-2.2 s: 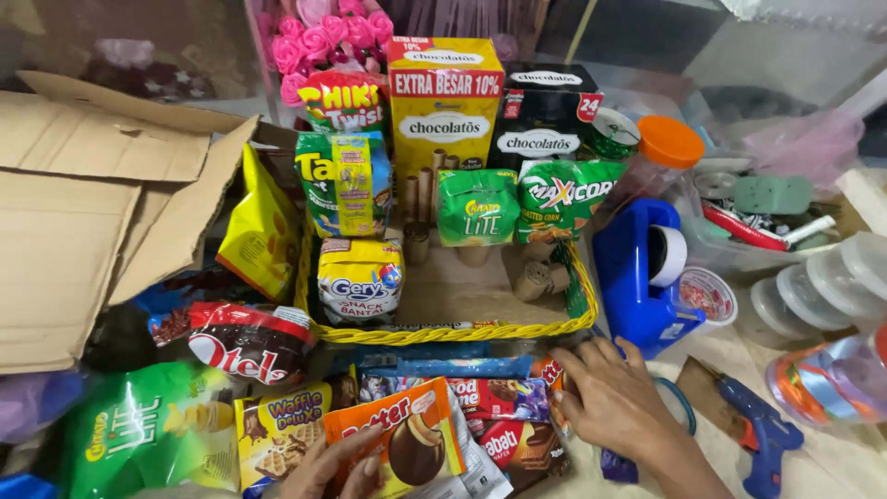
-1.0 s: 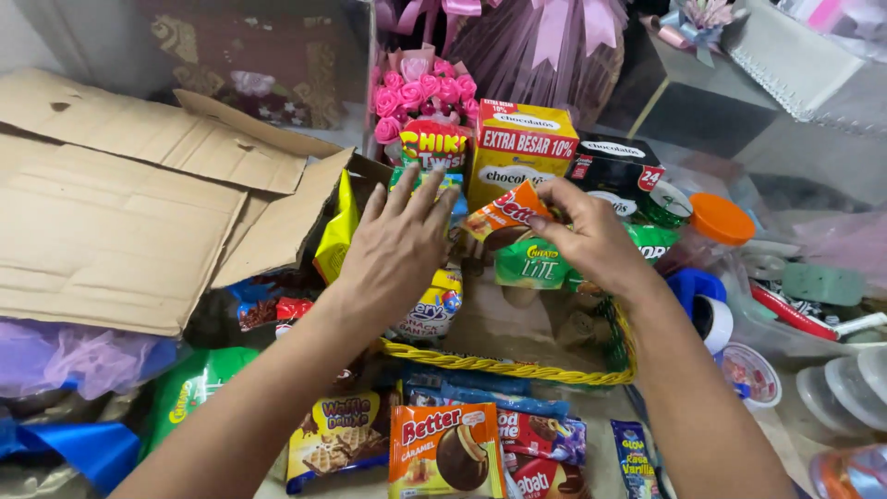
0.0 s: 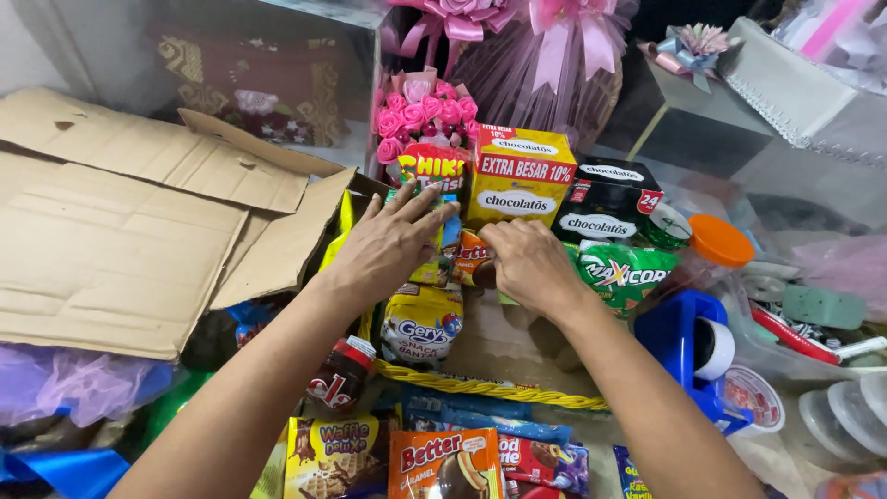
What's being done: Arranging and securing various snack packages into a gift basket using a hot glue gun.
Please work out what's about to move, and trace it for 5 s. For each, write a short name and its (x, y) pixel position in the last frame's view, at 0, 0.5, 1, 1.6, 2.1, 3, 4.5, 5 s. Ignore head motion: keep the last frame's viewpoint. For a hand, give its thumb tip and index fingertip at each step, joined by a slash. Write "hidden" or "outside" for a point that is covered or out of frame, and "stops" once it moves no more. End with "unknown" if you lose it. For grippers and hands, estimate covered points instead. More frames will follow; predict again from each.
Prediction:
small orange Better biscuit packet: (474, 258) (474, 258) (474, 262) (527, 277) (629, 457) (639, 454) stops
yellow and white Gery snack bag: (420, 326) (420, 326) (420, 326) (420, 326) (420, 326) (420, 326) (534, 258) (511, 234)
left hand: (430, 252)/(457, 202) (431, 255)/(456, 203) (435, 261)/(456, 200) (412, 258)/(453, 213) (423, 276)/(454, 214) (403, 290)/(415, 223) (437, 283)/(460, 211) (443, 268)/(451, 202)
right hand: (497, 251)/(491, 253) (498, 254)/(488, 252) (491, 258)/(488, 254) (555, 279)/(542, 269) (642, 439)/(634, 441) (552, 471)/(539, 433) (555, 282)/(557, 212) (536, 256)/(546, 156)

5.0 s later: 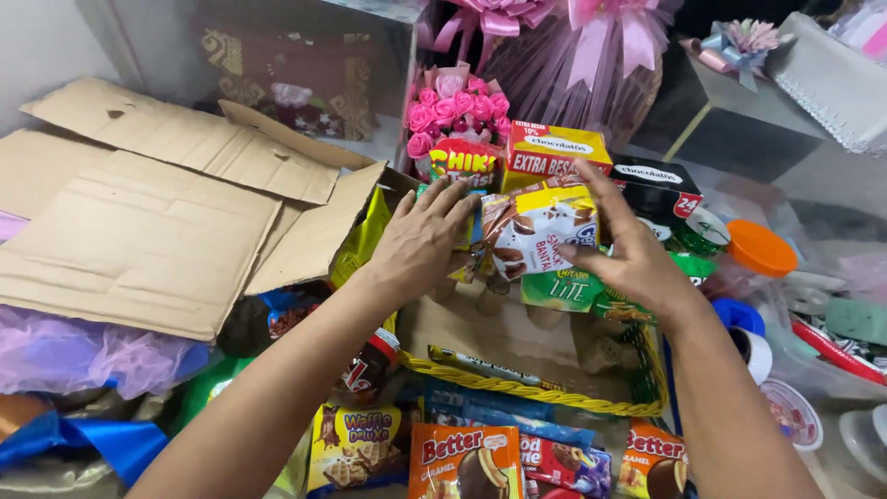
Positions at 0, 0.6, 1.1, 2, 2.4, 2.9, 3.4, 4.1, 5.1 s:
yellow and white Gery snack bag: (538, 231) (540, 241) (533, 248) (577, 260) (465, 444) (447, 427) stops
short brown cardboard tube: (491, 297) (491, 297) (491, 297) (491, 297) (491, 297) hidden hidden hidden (511, 298)
left hand: (466, 264)/(477, 197) (460, 265)/(474, 198) (458, 262)/(473, 196) (464, 263)/(477, 194) (496, 263)/(505, 214) (562, 299)/(583, 250) (563, 303)/(586, 246) (568, 301)/(595, 244) (497, 311)/(499, 302)
right hand: (563, 255)/(578, 153) (556, 266)/(554, 188) (555, 252)/(523, 198) (594, 294)/(604, 196) (484, 434)/(493, 375) outside/(566, 447) outside outside outside

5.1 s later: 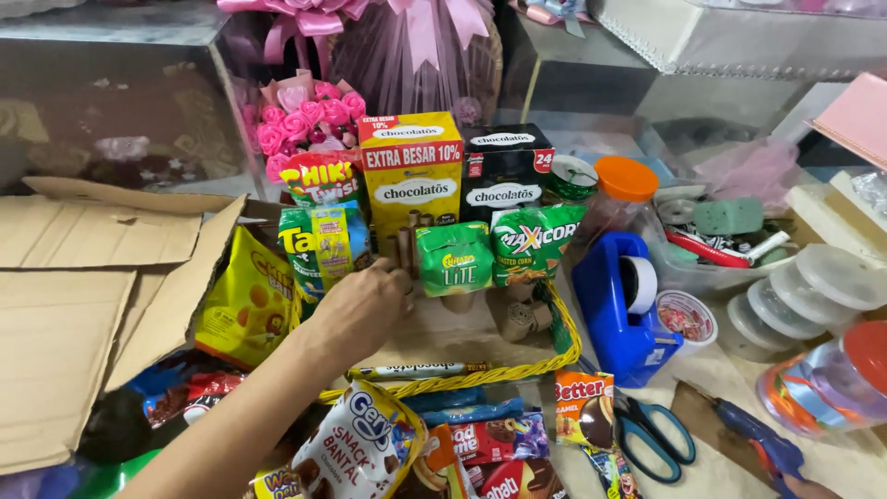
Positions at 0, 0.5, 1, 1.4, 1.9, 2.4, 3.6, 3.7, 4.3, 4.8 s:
blue hot glue gun: (762, 441) (749, 409) (730, 364) (706, 308) (472, 311) (429, 296) (424, 311) (426, 309) (430, 302) (420, 304)
short brown cardboard tube: (405, 292) hidden hidden hidden (352, 303) (335, 306) hidden hidden hidden hidden
left hand: (399, 308)/(398, 299) (401, 310)/(400, 313) (405, 304)/(404, 310) (398, 298)/(408, 291) (333, 321)/(348, 298) (321, 331)/(327, 297) (342, 368)/(338, 323) (344, 361)/(336, 321) (339, 356)/(333, 323) (339, 353)/(333, 324)

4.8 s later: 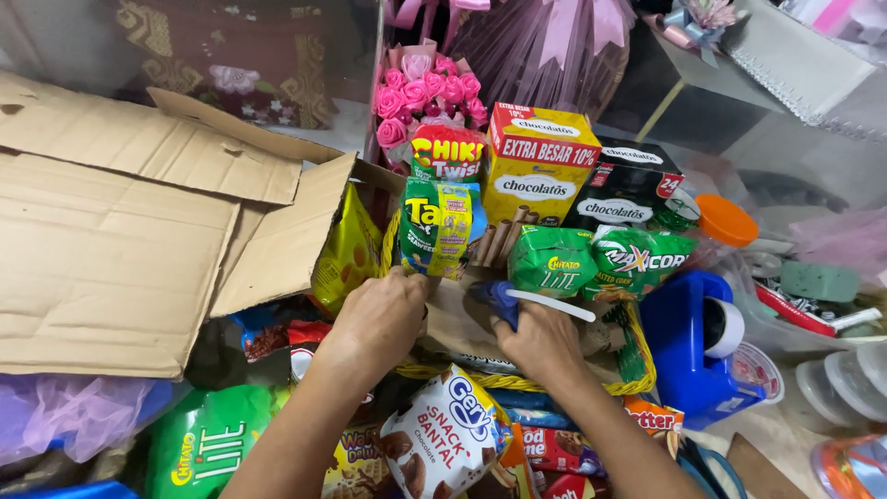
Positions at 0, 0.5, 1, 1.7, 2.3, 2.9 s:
blue hot glue gun: (499, 299) (500, 298) (506, 303) (509, 303) (505, 300) (522, 297)
left hand: (413, 330)/(411, 300) (408, 321)/(410, 294) (410, 323)/(408, 294) (411, 323)/(409, 293) (410, 323)/(410, 295) (433, 321)/(438, 294)
right hand: (501, 323)/(511, 326) (496, 323)/(511, 327) (508, 329)/(517, 329) (503, 329)/(512, 331) (501, 331)/(511, 327) (514, 333)/(531, 342)

